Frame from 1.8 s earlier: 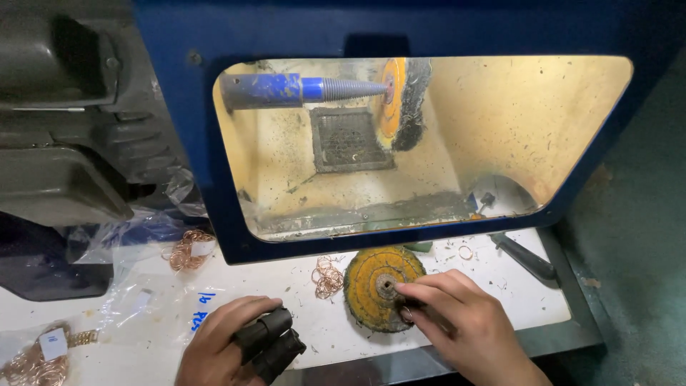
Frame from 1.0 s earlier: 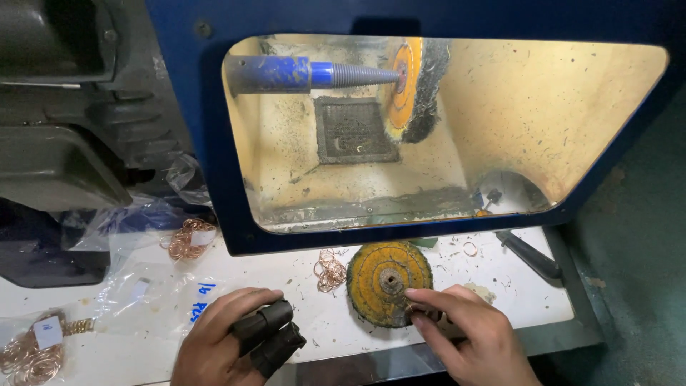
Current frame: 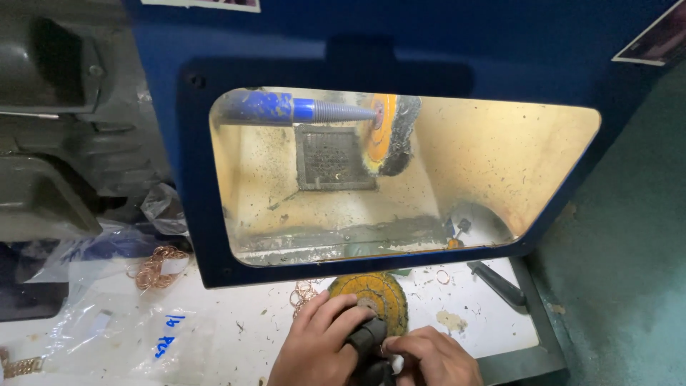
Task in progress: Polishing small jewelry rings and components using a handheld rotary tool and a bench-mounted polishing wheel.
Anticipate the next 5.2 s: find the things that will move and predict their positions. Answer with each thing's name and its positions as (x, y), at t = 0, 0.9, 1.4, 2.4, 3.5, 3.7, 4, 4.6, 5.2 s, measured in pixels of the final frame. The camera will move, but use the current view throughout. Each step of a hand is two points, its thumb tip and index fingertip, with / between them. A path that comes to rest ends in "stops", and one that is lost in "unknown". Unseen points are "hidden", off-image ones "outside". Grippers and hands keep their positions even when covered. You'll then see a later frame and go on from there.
small copper ring: (443, 277) (439, 291) (386, 349) hidden (383, 349) stops
left hand: (364, 345)/(364, 341) (378, 372)/(365, 346) (357, 380)/(361, 352) (366, 375)/(368, 348) (359, 375)/(366, 350) (362, 371)/(367, 349) stops
right hand: (411, 361)/(389, 348) (440, 301)/(442, 293) (381, 348)/(393, 338) (409, 349)/(412, 346) (386, 350)/(395, 355) (386, 354)/(391, 356) (389, 356)/(395, 355) (396, 354)/(405, 361) (394, 354)/(398, 358)

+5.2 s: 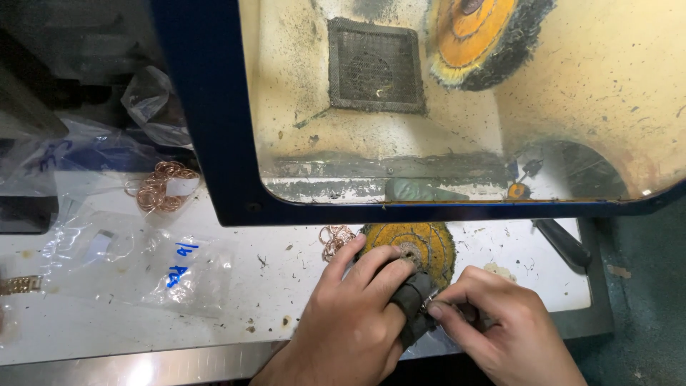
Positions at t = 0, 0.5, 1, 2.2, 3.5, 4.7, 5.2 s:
left hand: (404, 323)/(404, 304) (406, 323)/(402, 307) (401, 330)/(397, 315) (405, 321)/(414, 292) (404, 331)/(421, 292) (408, 330)/(416, 300) (409, 327)/(432, 290)
right hand: (433, 308)/(438, 312) (426, 308)/(431, 311) (423, 306)/(443, 294) (426, 307)/(466, 276) (452, 294)/(463, 280) outside unknown

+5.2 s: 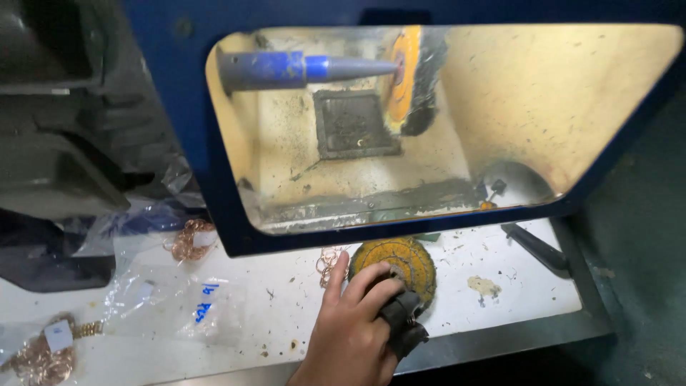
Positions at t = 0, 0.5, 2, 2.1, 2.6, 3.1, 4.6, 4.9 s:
grey handheld rotary tool: hidden hidden (476, 314) (470, 316) (462, 315) stops
left hand: (399, 339)/(413, 303) (396, 311)/(389, 286) (384, 341)/(401, 312) (381, 339)/(407, 309) (398, 328)/(418, 297) (408, 328)/(416, 299) stops

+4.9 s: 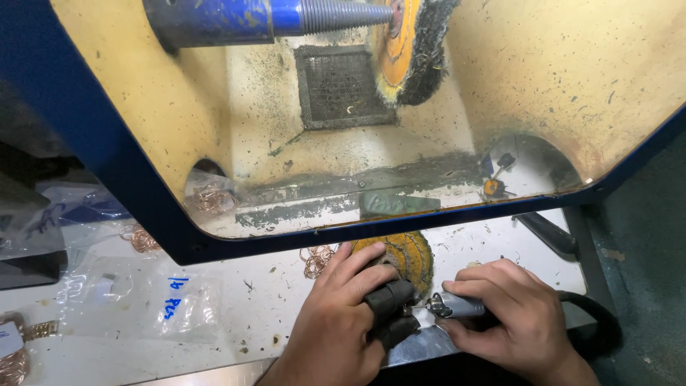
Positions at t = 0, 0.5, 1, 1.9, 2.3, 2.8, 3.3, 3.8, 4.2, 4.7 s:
left hand: (394, 322)/(409, 292) (391, 324)/(408, 293) (387, 328)/(408, 293) (373, 335)/(400, 297) (374, 336)/(406, 297) (388, 326)/(409, 293) (391, 326)/(403, 296) (384, 328)/(407, 299) (372, 334)/(399, 300) (375, 336)/(406, 295)

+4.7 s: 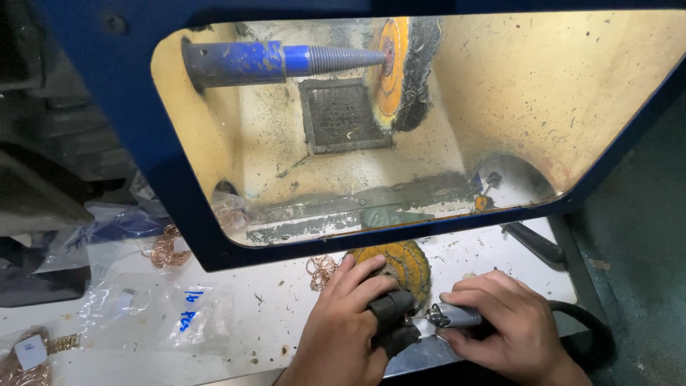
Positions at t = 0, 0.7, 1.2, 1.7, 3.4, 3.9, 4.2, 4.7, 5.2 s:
grey handheld rotary tool: (458, 316) (487, 311) (513, 287) (513, 285) (476, 184) stops
clear plastic bag marked 16 pcs: (156, 310) (156, 310) (156, 310) (156, 310) (156, 310) (156, 310) (156, 310) (151, 316) (236, 354)
left hand: (378, 343)/(406, 303) (394, 336)/(406, 304) (416, 334)/(402, 304) (291, 304)/(284, 292) unknown
right hand: (437, 326)/(447, 297) (464, 322)/(482, 291) (491, 283)/(513, 271) (490, 280)/(512, 268) unknown

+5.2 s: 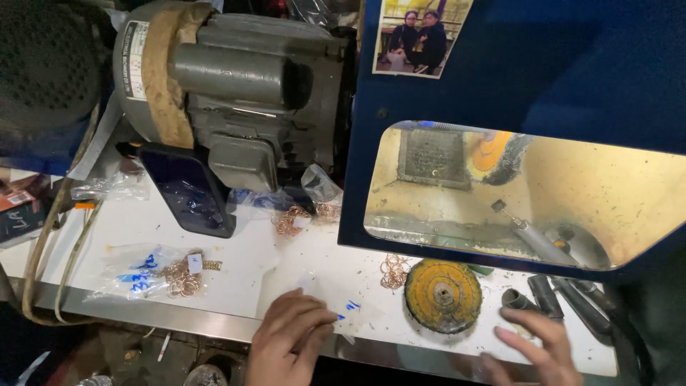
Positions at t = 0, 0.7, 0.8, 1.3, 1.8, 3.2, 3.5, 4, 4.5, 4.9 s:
clear plastic bag marked 16 pcs: (327, 311) (379, 336) (384, 342) (367, 360) (375, 349) (349, 296) stops
loose bunch of copper rings: (393, 271) (393, 271) (393, 271) (393, 271) (393, 271) (393, 275) (397, 277) (396, 275) (394, 280) (361, 300)
left hand: (330, 326)/(335, 316) (359, 326)/(358, 322) (365, 330)/(365, 326) outside/(384, 301) (339, 330)/(367, 307) (354, 325)/(345, 260) (357, 328)/(351, 263) (357, 330)/(350, 263) (357, 327)/(349, 260) (358, 321)/(348, 259)
right hand: (481, 352)/(499, 328) (424, 380)/(439, 359) (401, 376)/(406, 353) (393, 380)/(401, 371) (401, 381)/(385, 363) (395, 293)/(380, 266) (397, 296)/(386, 265) (401, 282)/(393, 269) (393, 293)/(390, 279) (380, 295)/(378, 283)

